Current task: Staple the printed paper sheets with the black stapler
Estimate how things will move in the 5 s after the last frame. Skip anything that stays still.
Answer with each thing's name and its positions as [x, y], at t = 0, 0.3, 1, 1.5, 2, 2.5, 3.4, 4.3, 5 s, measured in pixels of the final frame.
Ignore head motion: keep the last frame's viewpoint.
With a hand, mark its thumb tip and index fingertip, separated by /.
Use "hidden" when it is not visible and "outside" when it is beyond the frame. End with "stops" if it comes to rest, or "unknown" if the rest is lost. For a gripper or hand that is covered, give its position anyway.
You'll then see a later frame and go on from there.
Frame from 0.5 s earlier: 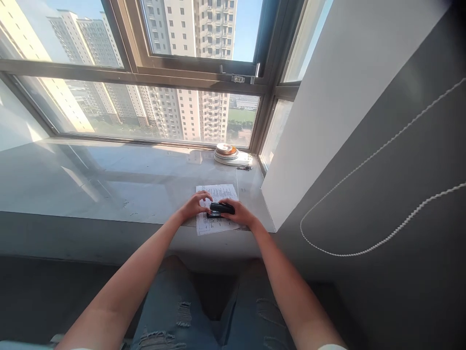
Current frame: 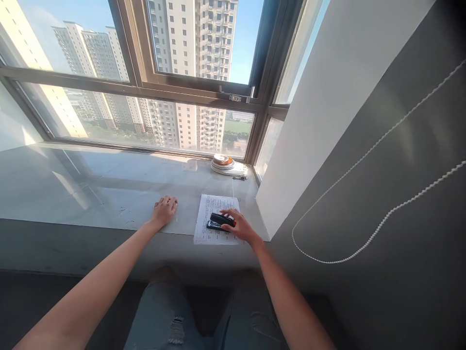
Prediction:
black stapler: [221, 223] [175, 191] [175, 191] [175, 191] [175, 191] [209, 218] [206, 220] [193, 210] [204, 207]
printed paper sheets: [218, 220] [221, 220] [183, 207] [192, 215] [213, 214] stops
left hand: [177, 204]/[179, 205] [161, 201]/[162, 200] [150, 202]/[150, 201] [150, 202]/[151, 202] [150, 202]/[151, 201] [191, 205]/[197, 204] [192, 198]/[200, 204] [192, 199]/[195, 201] [201, 210]/[203, 211]
right hand: [225, 219]/[223, 211] [225, 200]/[230, 194] [187, 189]/[193, 183] [198, 197]/[195, 194] [223, 195]/[220, 196] [220, 220]/[218, 213] [223, 212]/[218, 210] [204, 214]/[194, 212] [206, 213]/[198, 207]

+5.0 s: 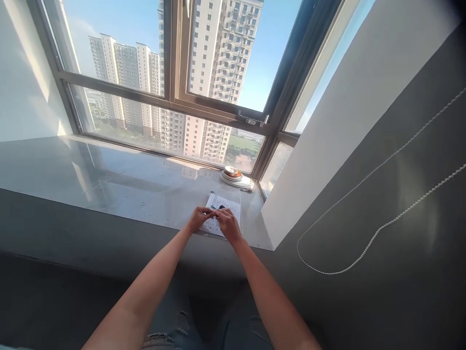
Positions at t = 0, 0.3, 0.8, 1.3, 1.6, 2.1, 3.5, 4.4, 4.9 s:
black stapler: [219, 211] [221, 211] [225, 220] stops
left hand: [216, 213]/[215, 216] [217, 215]/[217, 217] [212, 207]/[211, 215] [209, 191]/[211, 190] [209, 196]/[214, 196] [192, 207]/[198, 207] [215, 215]/[218, 215] [212, 215]/[209, 209] [215, 221]/[217, 211]
right hand: [219, 217]/[213, 210] [217, 217]/[214, 215] [250, 211]/[250, 210] [251, 220]/[249, 219] [251, 220]/[249, 219] [245, 217]/[245, 219] [231, 223]/[229, 217] stops

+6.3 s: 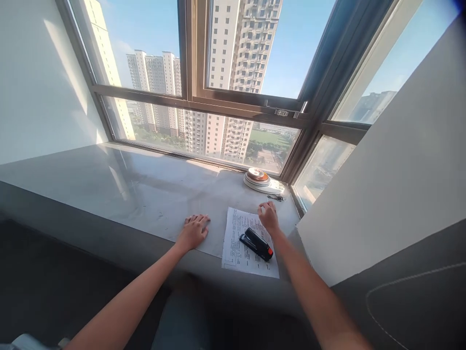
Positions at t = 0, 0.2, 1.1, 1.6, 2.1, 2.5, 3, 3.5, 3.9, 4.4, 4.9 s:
black stapler: [256, 244] [256, 244] [256, 244] [256, 244] [256, 244] [245, 233] [247, 232] [247, 231] [247, 231] [230, 219] [236, 223]
printed paper sheets: [250, 242] [249, 240] [226, 229] [228, 230] [242, 240] stops
small strip of staples: [261, 206] hidden hidden [219, 197] stops
left hand: [207, 226]/[211, 221] [207, 226]/[211, 221] [199, 218]/[202, 213] [193, 214]/[195, 212] [198, 215]/[200, 216] [229, 224]/[235, 223] [230, 226]/[235, 221] [225, 215]/[230, 219] [227, 214]/[229, 218] [219, 209]/[221, 214] [227, 217]/[229, 219]
right hand: [258, 208]/[258, 205] [252, 209]/[261, 204] [222, 208]/[227, 199] [230, 209]/[234, 200] [261, 219]/[256, 221] [256, 239]/[252, 231] [261, 237]/[253, 234] [261, 236]/[254, 231] [248, 243]/[247, 231] [241, 232]/[229, 222] unknown

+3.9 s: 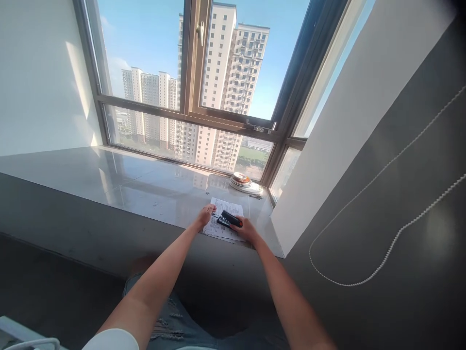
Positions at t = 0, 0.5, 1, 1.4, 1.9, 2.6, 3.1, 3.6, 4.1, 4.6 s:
black stapler: [230, 220] [216, 210] [221, 211] [225, 212] [228, 218] stops
small strip of staples: hidden hidden hidden hidden [252, 208] hidden hidden [219, 197] stops
left hand: [214, 204]/[216, 208] [207, 200]/[209, 204] [214, 204]/[215, 207] [222, 213]/[222, 218] [216, 203]/[216, 214] [205, 194]/[206, 195] [203, 202]/[206, 203] [205, 203]/[208, 201] [215, 205]/[220, 207] [219, 208]/[222, 207]
right hand: [230, 224]/[230, 216] [224, 216]/[215, 208] unknown

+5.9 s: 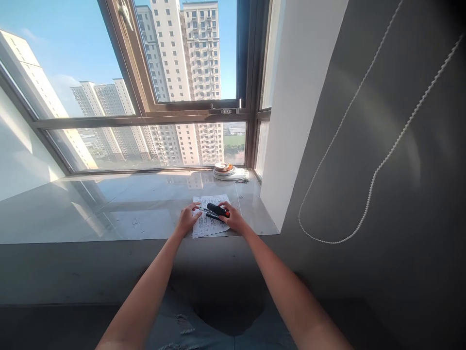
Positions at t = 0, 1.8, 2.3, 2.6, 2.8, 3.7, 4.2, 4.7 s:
black stapler: [216, 211] [184, 222] [184, 222] [184, 222] [184, 222] [226, 215] stops
printed paper sheets: [211, 216] [205, 220] [192, 222] [228, 216] [227, 216] [223, 214] [222, 214] [218, 214]
left hand: [201, 212]/[201, 204] [163, 214]/[171, 209] [159, 213]/[165, 211] [165, 213]/[171, 215] [165, 215]/[171, 216] [210, 218]/[215, 214] [206, 217]/[210, 207] [208, 216]/[206, 203]
right hand: [220, 217]/[218, 208] [211, 204]/[215, 197] [201, 205]/[205, 198] [232, 202]/[233, 197] [233, 199]/[232, 198] [238, 211]/[233, 211] [238, 213]/[232, 212] [225, 216]/[225, 207]

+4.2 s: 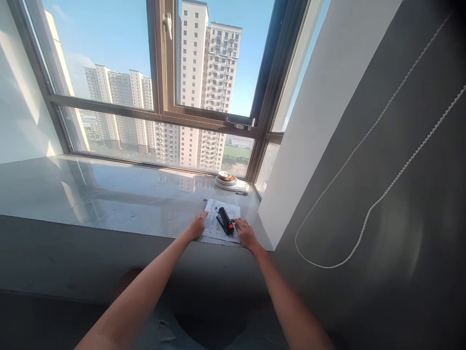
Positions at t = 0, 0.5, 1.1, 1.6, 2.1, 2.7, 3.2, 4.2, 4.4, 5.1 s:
black stapler: [225, 221] [224, 219] [213, 214] [220, 217] [214, 215] [221, 221] stops
left hand: [205, 221]/[210, 212] [207, 221]/[207, 207] [205, 212]/[205, 209] [209, 218]/[208, 215] [209, 221]/[207, 219] [204, 202]/[208, 198] [189, 207]/[192, 203] [197, 213]/[198, 215] [197, 211]/[197, 213] [208, 215]/[209, 218]
right hand: [237, 223]/[231, 221] [225, 223]/[226, 214] [218, 222]/[208, 215] [218, 219]/[222, 211] [209, 221]/[206, 221] [242, 219]/[242, 221] [244, 216]/[243, 218] [220, 225]/[219, 214] stops

